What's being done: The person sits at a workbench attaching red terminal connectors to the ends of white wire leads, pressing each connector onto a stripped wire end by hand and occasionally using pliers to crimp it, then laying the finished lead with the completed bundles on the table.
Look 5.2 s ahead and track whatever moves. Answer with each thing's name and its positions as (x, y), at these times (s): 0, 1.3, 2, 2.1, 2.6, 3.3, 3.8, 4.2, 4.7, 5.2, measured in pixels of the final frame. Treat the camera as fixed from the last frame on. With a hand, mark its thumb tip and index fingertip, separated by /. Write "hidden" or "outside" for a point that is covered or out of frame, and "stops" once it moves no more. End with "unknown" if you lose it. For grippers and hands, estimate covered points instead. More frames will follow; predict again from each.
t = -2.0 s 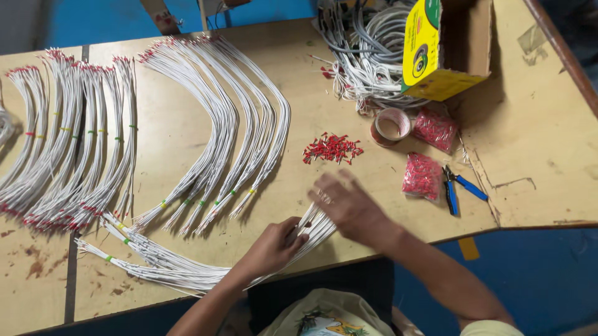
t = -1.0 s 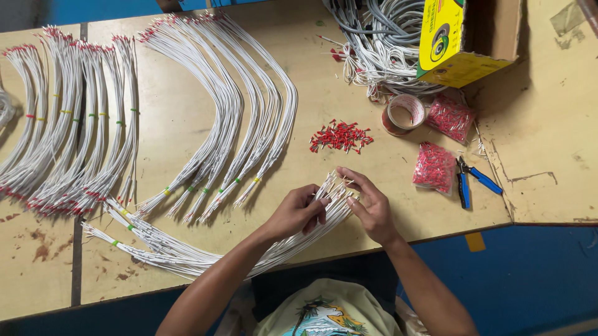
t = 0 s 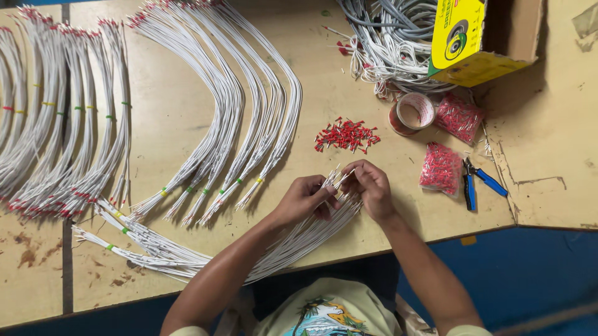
left hand: (333, 186)/(335, 194) (334, 190)/(331, 204) (330, 199)/(335, 205) (330, 196)/(334, 205) (328, 187)/(328, 206) (333, 193)/(330, 205) (337, 189)/(335, 202) (340, 190)/(341, 201) (342, 202)/(331, 205) (342, 216)/(333, 215)
right hand: (359, 165)/(345, 169) (385, 163)/(377, 161) (342, 175)/(338, 174) (340, 174)/(336, 172) (374, 155)/(357, 159) (406, 151)/(407, 147) (448, 51)/(457, 23) (347, 183)/(347, 176) (352, 195)/(353, 191) (359, 209)/(363, 206)

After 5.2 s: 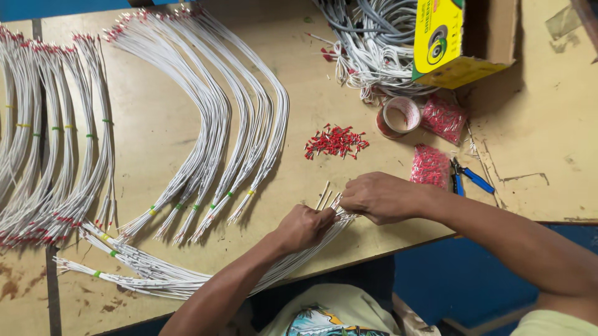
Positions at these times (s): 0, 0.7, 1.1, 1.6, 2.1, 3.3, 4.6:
left hand: (335, 222)/(327, 221) (342, 223)/(333, 222) (344, 222)/(335, 222) (336, 213)/(329, 216) (333, 209)/(322, 218) (327, 212)/(319, 222) (331, 213)/(323, 220)
right hand: (353, 215)/(356, 211) (361, 213)/(358, 211) (365, 214)/(363, 209) (427, 168)/(425, 179) (344, 195)/(349, 192) (403, 184)/(399, 196) (411, 159)/(411, 164)

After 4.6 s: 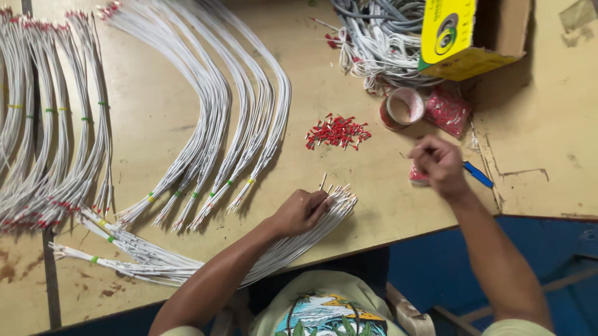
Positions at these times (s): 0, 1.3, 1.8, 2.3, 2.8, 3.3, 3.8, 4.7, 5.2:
left hand: (331, 204)/(322, 210) (333, 204)/(324, 209) (327, 213)/(328, 209) (330, 212)/(331, 207) (333, 210)/(330, 208) (332, 217)/(330, 215) (330, 228)/(328, 224) (335, 231)/(334, 226) (335, 225)/(331, 220)
right hand: (412, 151)/(411, 157) (346, 193)/(351, 191) (346, 196)/(353, 196) (363, 180)/(365, 181) (357, 199)/(357, 187) (357, 211)/(362, 206) (362, 231)/(367, 227) (372, 232)/(377, 229) (433, 207)/(445, 215)

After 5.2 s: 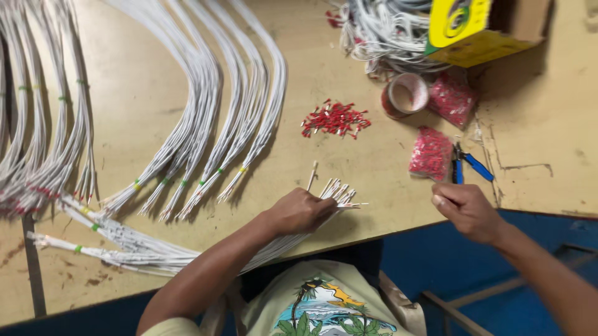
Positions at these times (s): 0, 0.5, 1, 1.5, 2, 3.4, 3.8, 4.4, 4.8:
bundle of white wires with bare stripped ends: (271, 249) (267, 243) (267, 245) (266, 253) (258, 253) (265, 253) (267, 248) (253, 258) (244, 258)
left hand: (330, 214)/(326, 210) (329, 203)/(323, 201) (331, 200)/(327, 191) (340, 207)/(336, 195) (336, 205)/(327, 204) (327, 203)/(325, 202) (337, 190)/(340, 181) (313, 204)/(310, 189) (165, 240)/(166, 227)
right hand: (431, 199)/(443, 207) (359, 195)/(358, 190) (360, 186)/(363, 191) (360, 183)/(361, 189) (348, 184)/(347, 188) (467, 172)/(467, 176) (378, 142)/(386, 132) (351, 314)/(347, 316) (373, 214)/(369, 204)

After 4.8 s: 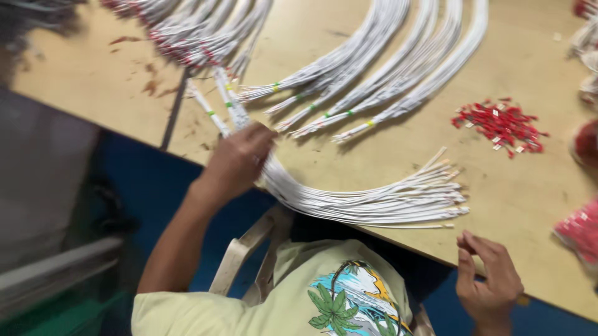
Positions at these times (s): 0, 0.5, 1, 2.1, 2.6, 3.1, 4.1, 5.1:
bundle of white wires with bare stripped ends: (318, 203) (309, 201) (300, 199) (292, 193) (331, 208) (328, 204) (334, 204) (342, 202)
left hand: (266, 148)/(273, 138) (218, 139)/(225, 130) (207, 147)/(213, 142) (355, 208)/(373, 181) (415, 190)/(412, 191) (438, 171)/(430, 185) (452, 173)/(448, 178) (441, 180)/(432, 181)
right hand: (465, 244)/(469, 232) (400, 223)/(397, 209) (327, 220)/(323, 181) (399, 210)/(396, 188) (486, 204)/(503, 194) unknown

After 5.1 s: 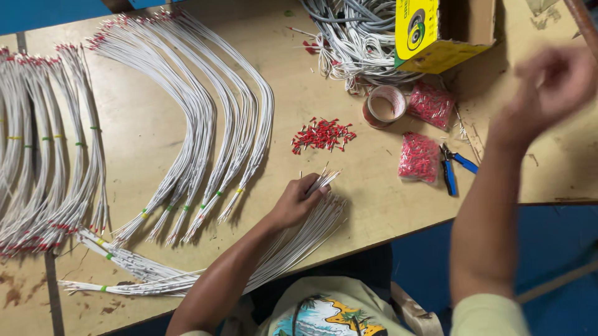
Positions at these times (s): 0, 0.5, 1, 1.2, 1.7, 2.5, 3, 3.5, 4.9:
left hand: (326, 189)/(323, 193) (314, 175)/(320, 173) (313, 176)/(312, 167) (313, 178)/(311, 171) (314, 179)/(310, 171) (307, 172)/(305, 166) (307, 166)/(308, 156) (318, 177)/(317, 184) (313, 176)/(317, 181)
right hand: (521, 62)/(527, 70) (345, 146)/(351, 139) (340, 144)/(345, 143) (334, 146)/(334, 142) (335, 147)/(333, 143) (324, 157)/(323, 154) (323, 156)/(323, 155) (327, 156)/(326, 156) (328, 158)/(327, 157)

